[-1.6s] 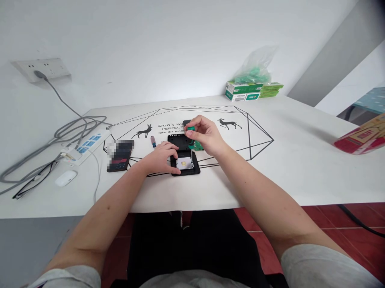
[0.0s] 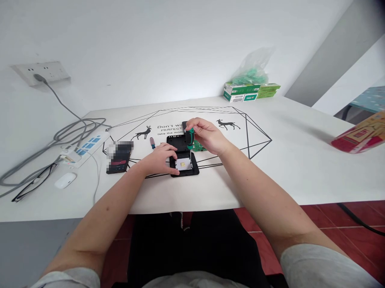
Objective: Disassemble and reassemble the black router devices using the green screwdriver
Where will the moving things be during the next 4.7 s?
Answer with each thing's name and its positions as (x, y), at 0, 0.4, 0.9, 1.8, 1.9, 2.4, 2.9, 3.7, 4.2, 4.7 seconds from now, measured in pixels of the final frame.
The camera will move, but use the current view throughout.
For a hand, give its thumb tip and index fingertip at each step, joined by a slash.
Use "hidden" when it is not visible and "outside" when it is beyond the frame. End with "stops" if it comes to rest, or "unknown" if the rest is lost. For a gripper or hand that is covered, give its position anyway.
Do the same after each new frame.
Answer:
green screwdriver: (189, 139) (192, 139) (192, 139) (192, 139) (191, 139) (189, 139) (190, 138) (191, 129) (195, 129) (222, 145)
left hand: (179, 175)/(176, 164) (179, 175)/(176, 163) (179, 174)/(176, 163) (179, 175)/(176, 163) (179, 175)/(176, 163) (178, 174)/(176, 163) (179, 174)/(176, 163) (164, 145)/(165, 148) (158, 144)/(160, 146) (174, 158)/(174, 152)
right hand: (191, 126)/(187, 131) (189, 131)/(196, 128) (191, 133)/(189, 129) (188, 132)/(189, 125) (192, 132)/(186, 127) (187, 129)/(192, 126) (190, 129)/(186, 124) (195, 119)/(196, 113) (198, 119)/(199, 113) (216, 137)/(218, 136)

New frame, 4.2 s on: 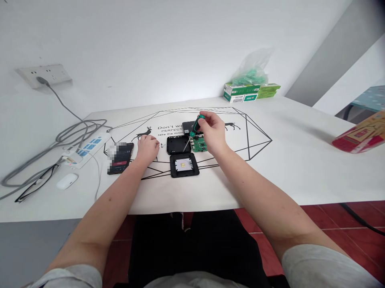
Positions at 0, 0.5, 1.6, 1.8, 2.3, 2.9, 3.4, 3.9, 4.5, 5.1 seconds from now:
green screwdriver: (194, 130) (222, 146) (219, 139) stops
silver metal plate: (183, 165) (183, 165) (200, 159) (201, 161) stops
green circuit board: (200, 144) (200, 144) (200, 144) (200, 144) (198, 144) (198, 142) (201, 144) (198, 147) (179, 146) (180, 146)
left hand: (158, 145)/(160, 147) (174, 159)/(174, 153) (175, 161)/(176, 153) (174, 160)/(175, 154) (175, 161)/(176, 155) (172, 155)/(173, 150) (167, 150)/(168, 147) (167, 150)/(168, 148) (172, 156)/(170, 151) (171, 155)/(168, 152)
right hand: (198, 119)/(199, 114) (216, 137)/(218, 136) (207, 166)/(206, 159) (210, 167)/(206, 159) (207, 154)/(205, 153) (205, 148)/(206, 148) (203, 128)/(202, 133) (199, 159)/(194, 136) (180, 159)/(177, 137) (180, 156)/(178, 141)

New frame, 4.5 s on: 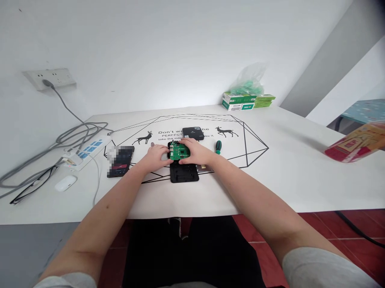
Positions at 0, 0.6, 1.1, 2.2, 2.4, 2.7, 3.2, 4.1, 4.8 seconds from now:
silver metal plate: (203, 167) (203, 167) (203, 167) (203, 167) (203, 167) (203, 167) (203, 167) (202, 164) (184, 168)
left hand: (172, 160)/(170, 155) (171, 159)/(168, 157) (170, 158)/(168, 157) (170, 155)/(168, 157) (170, 156)/(166, 157) (170, 156)/(170, 154) (170, 156)/(171, 156) (177, 176)/(178, 158) (176, 176)/(178, 158)
right hand: (180, 164)/(177, 142) (180, 160)/(179, 146) (189, 148)/(190, 144) (185, 155)/(186, 145) (185, 156)/(188, 147) (185, 157)/(191, 154) (185, 155)/(190, 155) (205, 173)/(205, 161) (188, 177)/(188, 167)

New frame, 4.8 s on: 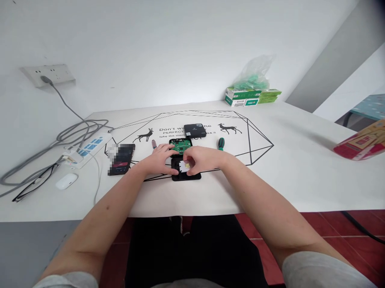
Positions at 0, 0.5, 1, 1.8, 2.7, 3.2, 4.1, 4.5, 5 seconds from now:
green screwdriver: (221, 143) (221, 143) (221, 143) (221, 143) (187, 137) (183, 142) (187, 135) stops
left hand: (178, 174)/(179, 156) (176, 176)/(180, 160) (177, 175)/(178, 167) (177, 175)/(176, 167) (159, 149)/(162, 146) (159, 150)/(163, 148) (164, 145)/(166, 148) (165, 146)/(166, 149) (178, 157)/(175, 160)
right hand: (190, 175)/(190, 165) (185, 178)/(189, 168) (184, 179)/(189, 168) (185, 158)/(188, 152) (186, 136)/(192, 132) (181, 145)/(185, 139) (187, 133)/(193, 130) (187, 132)/(192, 129) (191, 133)/(191, 117)

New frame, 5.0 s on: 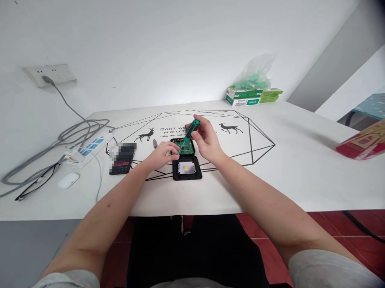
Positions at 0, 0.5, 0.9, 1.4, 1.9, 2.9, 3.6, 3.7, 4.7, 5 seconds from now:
green screwdriver: (189, 132) (182, 137) (178, 141) (179, 141) (178, 141) (181, 142) stops
left hand: (179, 156)/(176, 159) (181, 163)/(180, 165) (178, 164)/(179, 167) (177, 163)/(180, 166) (177, 163)/(180, 167) (176, 163)/(179, 166) (176, 163)/(178, 165) (177, 160)/(178, 164) (163, 149)/(165, 148) (163, 149)/(165, 148)
right hand: (192, 132)/(192, 116) (183, 142)/(179, 121) (181, 144)/(173, 127) (181, 145)/(173, 128) (181, 144)/(172, 128) (177, 147)/(174, 133) (179, 145)/(174, 131) (181, 144)/(176, 131) (182, 140)/(179, 130) (184, 139)/(178, 130)

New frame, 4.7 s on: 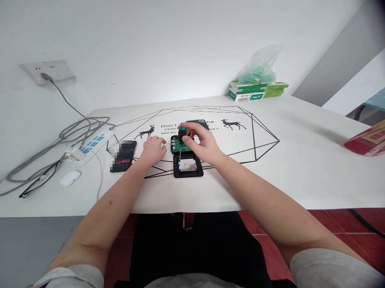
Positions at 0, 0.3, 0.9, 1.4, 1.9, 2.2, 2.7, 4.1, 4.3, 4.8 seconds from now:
left hand: (164, 146)/(166, 145) (163, 146)/(166, 145) (164, 147)/(166, 142) (165, 148)/(168, 146) (165, 147)/(167, 145) (165, 148)/(168, 146) (162, 146)/(168, 146) (164, 143)/(165, 146) (163, 142)/(164, 145) (173, 140)/(170, 148)
right hand: (183, 137)/(180, 127) (185, 136)/(178, 126) (184, 135)/(188, 128) (182, 137)/(178, 128) (186, 133)/(179, 127) (182, 136)/(186, 128) (183, 136)/(176, 128) (173, 140)/(177, 131) (180, 137)/(178, 129) (174, 140)/(175, 127)

